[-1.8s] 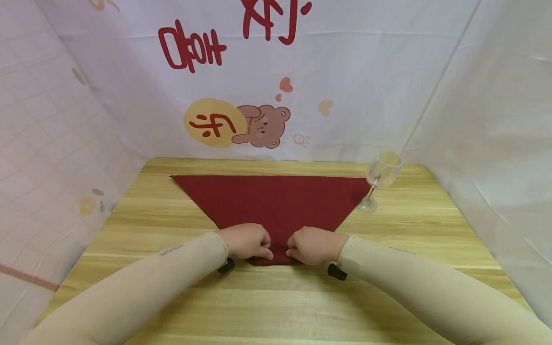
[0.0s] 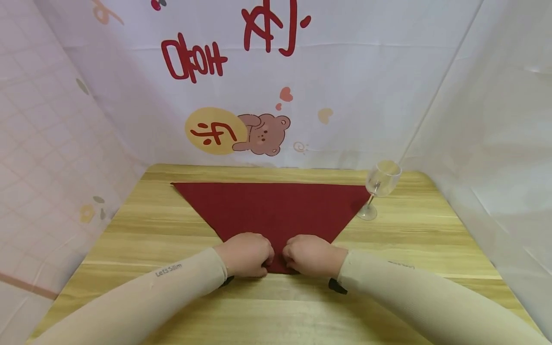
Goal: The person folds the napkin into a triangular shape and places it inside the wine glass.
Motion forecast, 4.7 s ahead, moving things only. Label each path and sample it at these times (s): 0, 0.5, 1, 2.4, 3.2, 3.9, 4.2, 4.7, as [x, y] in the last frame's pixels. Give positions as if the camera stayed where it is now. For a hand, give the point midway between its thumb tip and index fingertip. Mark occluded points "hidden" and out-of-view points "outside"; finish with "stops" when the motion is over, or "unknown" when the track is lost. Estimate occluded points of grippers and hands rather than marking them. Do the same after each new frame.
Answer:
left hand: [264, 273] [264, 263] [262, 261] [264, 254] [265, 255] [263, 250] stops
right hand: [292, 266] [294, 263] [294, 260] [292, 254] [296, 257] [294, 251] [293, 244] [299, 248]

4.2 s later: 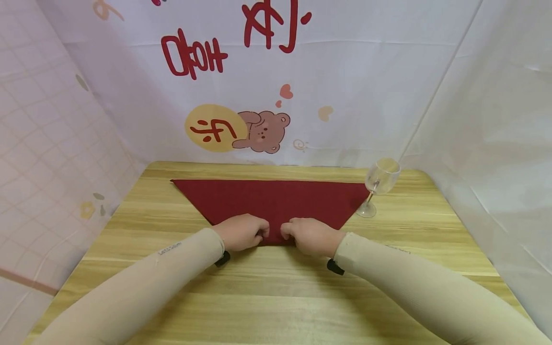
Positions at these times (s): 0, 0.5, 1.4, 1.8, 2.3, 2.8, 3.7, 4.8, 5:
right hand: [293, 241] [298, 245] [296, 242] [297, 240] [301, 244] [301, 237] [304, 238] [308, 228] [311, 229]

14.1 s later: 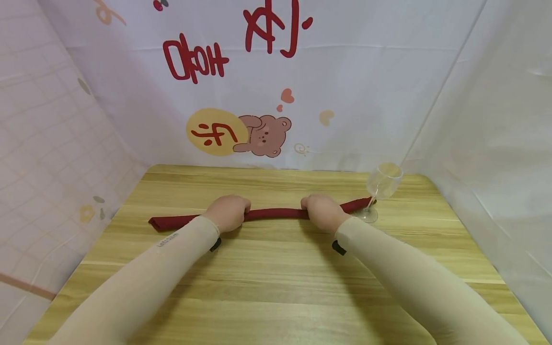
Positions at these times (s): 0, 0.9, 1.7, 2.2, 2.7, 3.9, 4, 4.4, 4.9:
dark red cloth napkin: [273, 214] [274, 213] [274, 219] [273, 228] [274, 233] [279, 214] stops
left hand: [244, 216] [244, 215] [248, 216] [253, 220] [262, 225] [274, 228] [274, 229] [275, 228] [283, 222]
right hand: [309, 213] [309, 215] [304, 219] [302, 228] [296, 232] [290, 218] [289, 216] [290, 219] [297, 219]

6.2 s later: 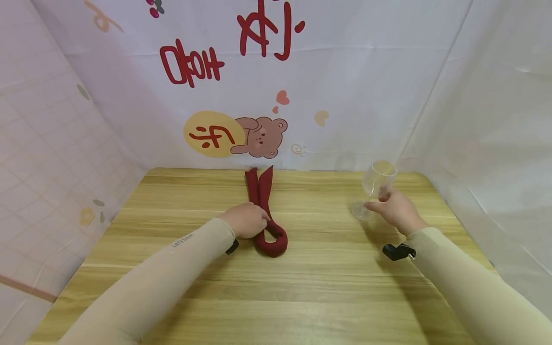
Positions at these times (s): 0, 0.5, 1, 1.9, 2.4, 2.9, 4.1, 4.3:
dark red cloth napkin: [263, 211] [264, 211] [264, 211] [256, 210] [249, 210] stops
clear wine glass: [374, 190] [373, 190] [366, 190] [325, 190] [311, 191] stops
left hand: [268, 225] [272, 229] [271, 230] [261, 228] [252, 227] [252, 226] [246, 221] [245, 219]
right hand: [373, 201] [368, 191] [359, 200] [319, 200] [306, 203] [311, 216] [313, 223] [314, 224]

